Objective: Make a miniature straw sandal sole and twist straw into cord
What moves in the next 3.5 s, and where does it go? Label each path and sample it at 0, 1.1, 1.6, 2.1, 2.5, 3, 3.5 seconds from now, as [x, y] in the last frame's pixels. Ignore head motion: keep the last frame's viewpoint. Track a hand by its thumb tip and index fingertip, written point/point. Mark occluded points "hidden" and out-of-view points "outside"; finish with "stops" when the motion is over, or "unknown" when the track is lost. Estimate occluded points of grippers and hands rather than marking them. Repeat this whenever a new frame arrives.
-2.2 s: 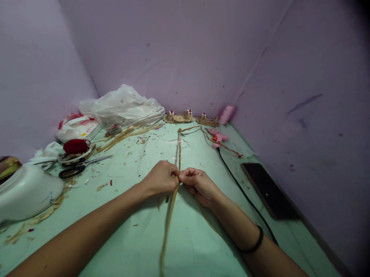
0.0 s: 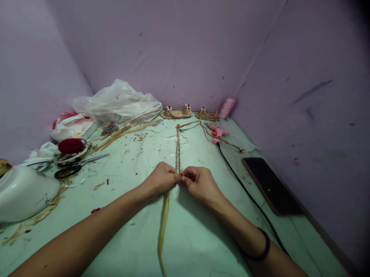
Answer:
left hand: [178, 180]/[172, 183] [182, 177]/[177, 182] [176, 188]/[172, 196] [183, 185]/[179, 194] [178, 183]/[178, 187] [178, 183]/[176, 187] [181, 183]/[178, 185]
right hand: [183, 179]/[179, 180] [189, 168]/[188, 179] [179, 178]/[183, 183] [178, 176]/[183, 182] [179, 183]/[181, 184] [183, 182]/[182, 188] [179, 189]/[178, 192]

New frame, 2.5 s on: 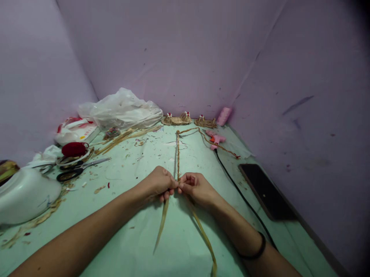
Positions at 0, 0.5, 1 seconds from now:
right hand: [178, 187]/[180, 189] [182, 186]/[182, 192] [179, 194]/[178, 196]

